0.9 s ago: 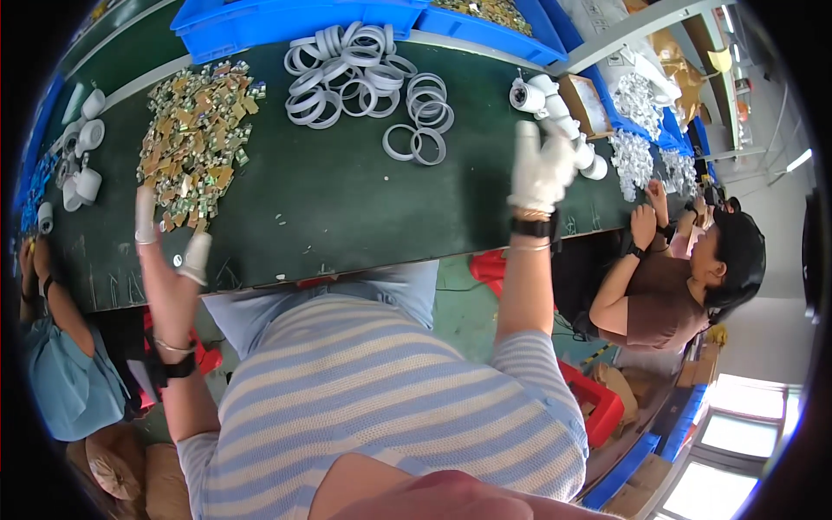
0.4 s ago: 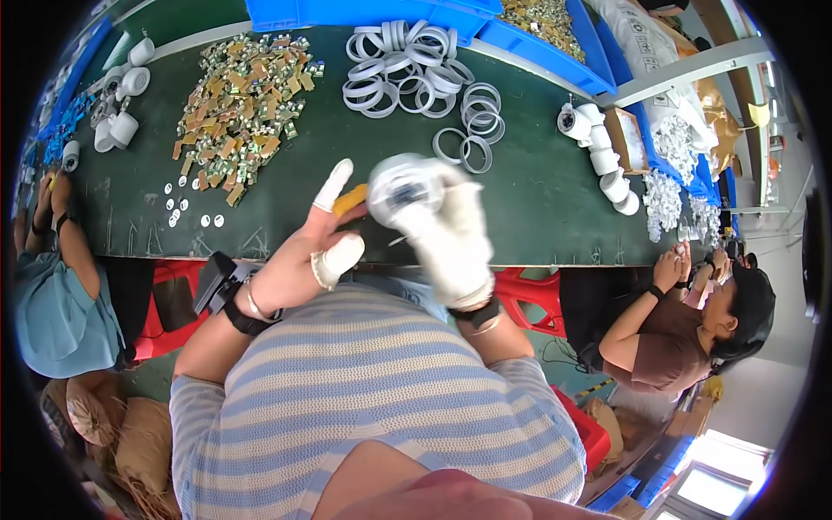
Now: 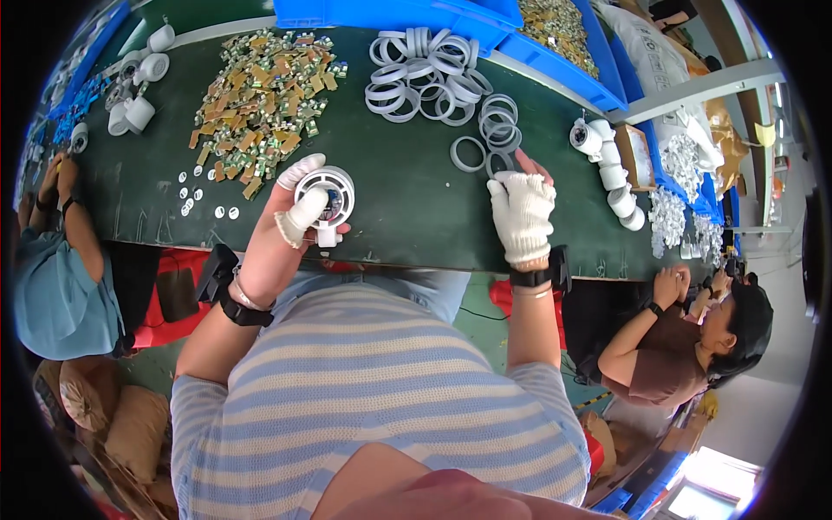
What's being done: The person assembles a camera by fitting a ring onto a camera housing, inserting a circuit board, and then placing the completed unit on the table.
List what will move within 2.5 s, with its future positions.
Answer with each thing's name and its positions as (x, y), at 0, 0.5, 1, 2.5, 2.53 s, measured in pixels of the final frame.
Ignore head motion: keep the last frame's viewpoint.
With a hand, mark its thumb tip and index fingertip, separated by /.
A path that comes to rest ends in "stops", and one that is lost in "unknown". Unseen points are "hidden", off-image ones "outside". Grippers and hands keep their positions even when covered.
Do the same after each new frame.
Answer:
white round camera housing: (324, 199) (369, 199) (372, 215) (426, 195) (426, 194)
gray plastic ring: (502, 165) (390, 235) (380, 237) (428, 189) (428, 188)
left hand: (313, 192)/(317, 154) (314, 192)/(354, 166) (375, 277)/(358, 174) (239, 179)/(236, 173) (233, 177)/(233, 170)
right hand: (494, 185)/(499, 174) (416, 250)/(411, 223) (399, 239)/(399, 217) (424, 191)/(432, 173) (424, 203)/(432, 183)

